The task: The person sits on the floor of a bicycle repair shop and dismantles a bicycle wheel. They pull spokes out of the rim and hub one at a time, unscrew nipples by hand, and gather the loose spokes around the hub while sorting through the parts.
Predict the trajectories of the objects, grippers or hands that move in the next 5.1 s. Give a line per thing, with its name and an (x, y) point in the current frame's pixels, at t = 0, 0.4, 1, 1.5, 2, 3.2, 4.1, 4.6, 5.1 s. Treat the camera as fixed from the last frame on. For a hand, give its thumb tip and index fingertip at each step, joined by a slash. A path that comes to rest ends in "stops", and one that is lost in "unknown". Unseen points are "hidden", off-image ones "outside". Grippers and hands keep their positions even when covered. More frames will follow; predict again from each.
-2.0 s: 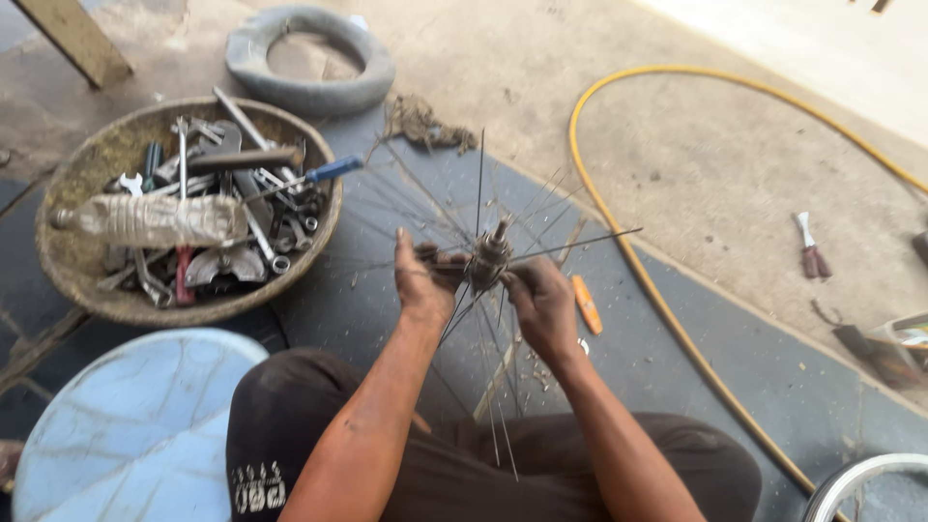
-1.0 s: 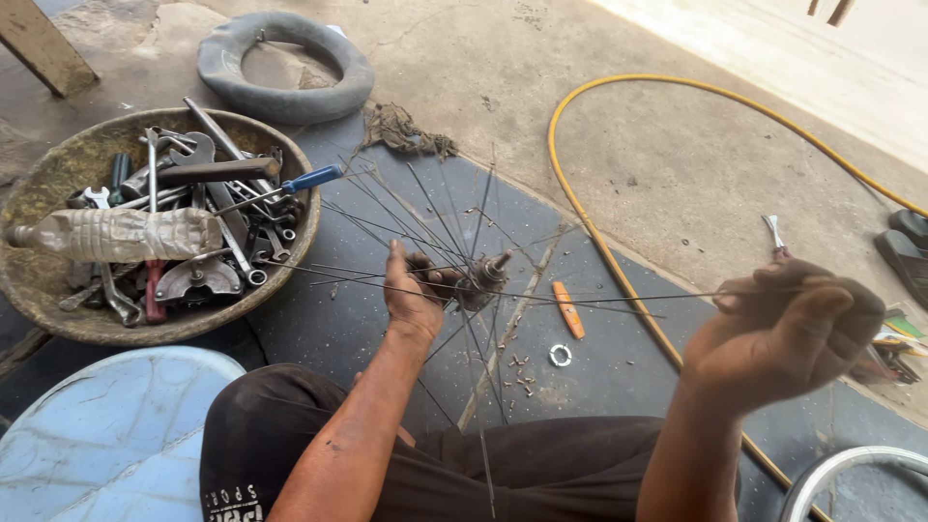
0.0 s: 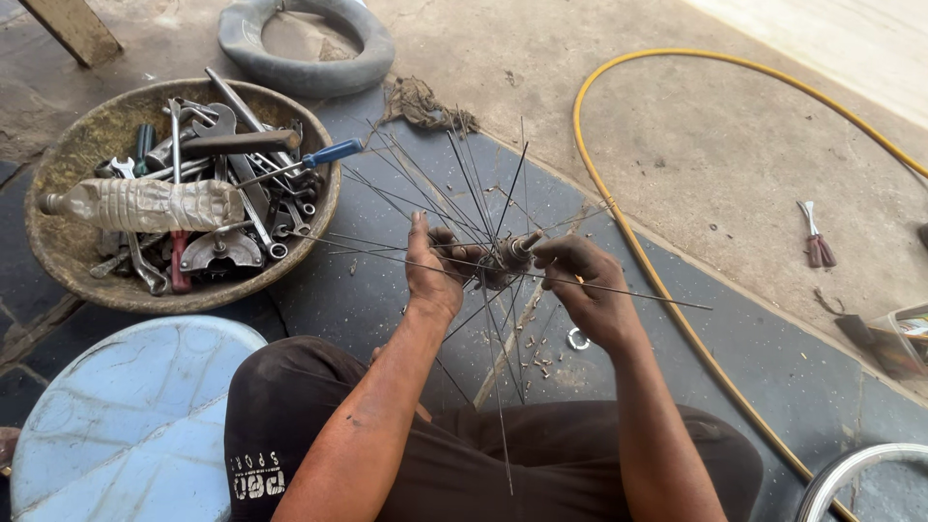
bicycle hub with spokes: (503, 262) (503, 261) (510, 254) (511, 258) (503, 255) (494, 252) (517, 274) (469, 232) (476, 239)
thin metal spoke: hidden hidden hidden hidden hidden (591, 260) (674, 250) (645, 290) hidden
left hand: (411, 215)/(444, 234) (409, 216)/(443, 233) (429, 212)/(451, 208) (466, 218)/(450, 201) (449, 211)/(465, 227) (435, 211)/(456, 229) (471, 222)/(474, 234) (400, 209)/(416, 220) (410, 210)/(424, 222)
right hand: (548, 268)/(540, 251) (553, 286)/(548, 272) (574, 240)/(575, 248) (561, 245)/(568, 253) (544, 255)/(551, 239) (520, 261)/(529, 234) (710, 221)/(702, 232) (679, 248)/(675, 251) (562, 271)/(566, 268)

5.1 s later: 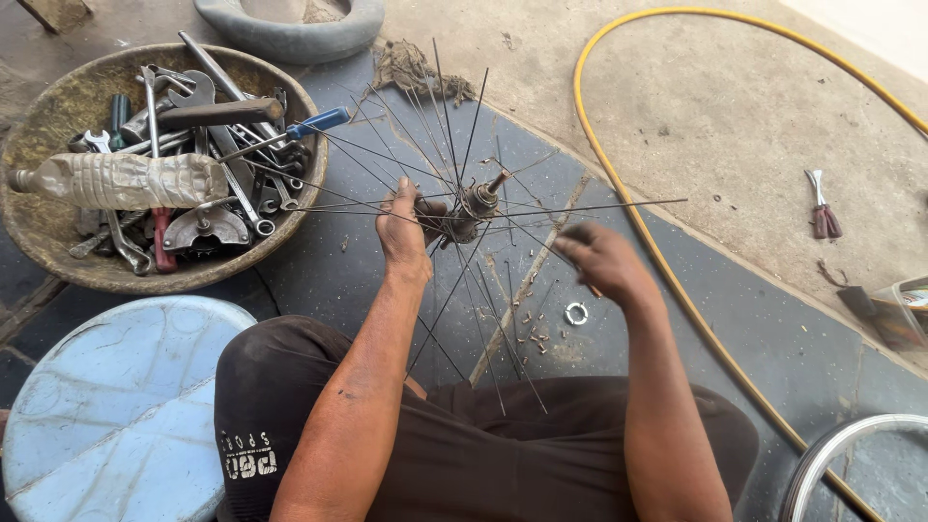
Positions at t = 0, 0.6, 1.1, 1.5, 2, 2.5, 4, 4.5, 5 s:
bicycle hub with spokes: (470, 212) (471, 216) (483, 229) (487, 242) (496, 244) (473, 228) (409, 176) (426, 185) (449, 197)
thin metal spoke: hidden (630, 193) (619, 204) (656, 202) hidden hidden hidden hidden hidden
left hand: (401, 182)/(416, 194) (402, 187)/(421, 198) (420, 180)/(440, 198) (420, 186)/(442, 205) (418, 186)/(445, 206) (398, 194)/(418, 202) (327, 186)/(348, 184) (339, 189)/(362, 188) (367, 187)/(389, 190)
right hand: (559, 244)/(564, 241) (613, 205)/(608, 190) (649, 191)/(643, 180) (658, 231)/(642, 204) (579, 288)/(546, 218) (557, 224)/(541, 228) (479, 268)/(448, 265) (482, 251)/(479, 250) (512, 236)/(513, 232)

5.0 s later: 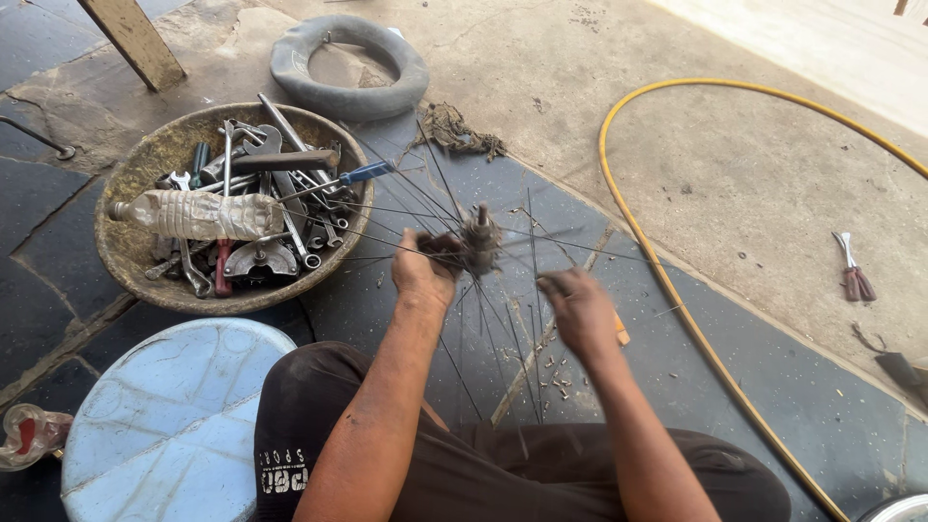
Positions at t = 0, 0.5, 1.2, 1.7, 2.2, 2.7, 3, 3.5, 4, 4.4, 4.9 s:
bicycle hub with spokes: (480, 244) (501, 262) (523, 273) (531, 285) (526, 278) (533, 278) (531, 279) (530, 278) (485, 254) stops
thin metal spoke: hidden hidden hidden (649, 271) (705, 274) (713, 276) (725, 280) (750, 291) (684, 335) hidden hidden
left hand: (405, 231)/(425, 235) (425, 237)/(447, 245) (441, 237)/(467, 247) (455, 233)/(477, 248) (450, 228)/(470, 243) (460, 229)/(477, 245) (458, 230)/(474, 244) (456, 231)/(474, 245) (410, 235)/(429, 239) stops
right hand: (539, 282)/(540, 279) (514, 294)/(512, 296) (557, 279)/(567, 263) (686, 255)/(687, 272) (796, 271)/(786, 281) (824, 268)/(802, 279) (815, 274)/(802, 289) (881, 299)/(849, 303) (732, 283)/(735, 276) (642, 282)/(640, 288) (649, 268)/(670, 260)

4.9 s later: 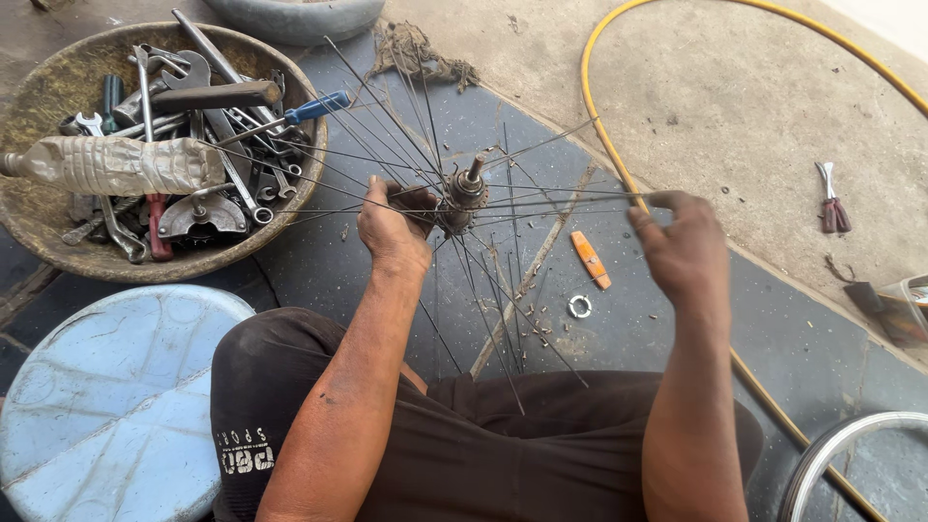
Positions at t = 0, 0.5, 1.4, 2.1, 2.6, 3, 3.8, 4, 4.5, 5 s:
bicycle hub with spokes: (461, 202) (478, 205) (548, 228) (555, 225) (556, 225) (571, 223) (543, 234) (538, 228) (497, 184) (466, 163)
left hand: (372, 180)/(396, 184) (384, 175)/(411, 185) (483, 197)/(483, 155) (499, 226)/(496, 167) (536, 268)/(507, 187) (545, 295)/(516, 184) (528, 223)/(527, 234) (518, 220)/(520, 224) (467, 183)/(489, 189) (431, 166)/(462, 174)
right hand: (636, 210)/(658, 201) (570, 247)/(582, 194) (633, 205)/(632, 214) (658, 199)/(648, 205) (659, 195)/(652, 203) (677, 190)/(667, 197) (605, 204)/(614, 221) (583, 212)/(601, 228) (559, 223)/(566, 222) (484, 256)/(501, 256)

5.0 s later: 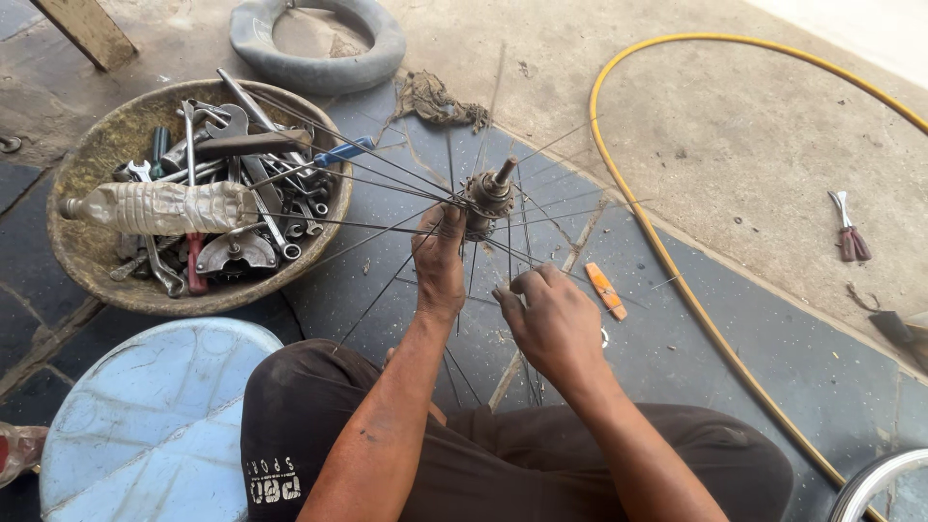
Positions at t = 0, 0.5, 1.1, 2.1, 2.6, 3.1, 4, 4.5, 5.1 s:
bicycle hub with spokes: (484, 203) (474, 203) (489, 208) (522, 220) (561, 273) (526, 241) (547, 261) (551, 282) (566, 275)
left hand: (452, 207)/(480, 213) (437, 209)/(462, 209) (453, 216)/(475, 215) (534, 257)/(520, 242) (560, 287)/(546, 268) (523, 252)/(528, 244) (556, 273)/(535, 265) (562, 303)/(539, 283) (562, 290)/(536, 278)
right hand: (502, 290)/(518, 290) (487, 315)/(483, 308) (482, 295)/(488, 292) (588, 246)/(596, 220) (731, 222)/(718, 223) (828, 222)/(827, 217) (576, 267)/(563, 248) (572, 290)/(566, 238) (648, 245)/(654, 248)

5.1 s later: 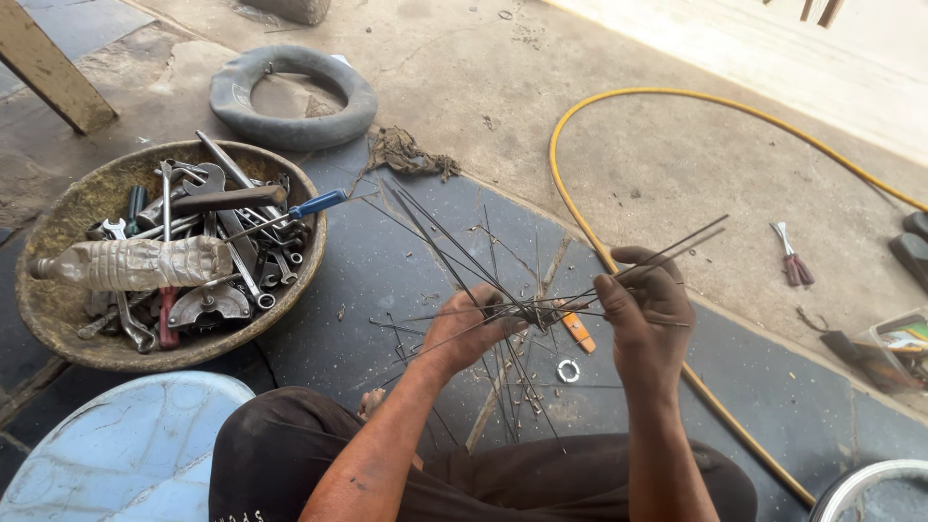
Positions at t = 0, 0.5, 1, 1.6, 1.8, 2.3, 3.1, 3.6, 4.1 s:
bicycle hub with spokes: (529, 313) (521, 302) (527, 306) (523, 309) (517, 297) (472, 264) (495, 272) (513, 299) (521, 301)
thin metal spoke: (638, 264) (648, 284) (671, 280) hidden hidden hidden hidden hidden hidden
left hand: (526, 328)/(502, 318) (518, 313)/(497, 312) (521, 315)/(506, 313) (505, 301)/(504, 315) (492, 290)/(503, 305) (438, 264)/(462, 272) (498, 291)/(484, 277) (521, 314)/(512, 288) (528, 316)/(518, 300)
right hand: (596, 283)/(602, 285) (621, 284)/(624, 278) (670, 264)/(645, 266) (585, 273)/(575, 265) (612, 263)/(607, 248) (508, 325)/(515, 319) (518, 301)/(519, 283) (525, 298)/(525, 286) (546, 304)/(548, 302)

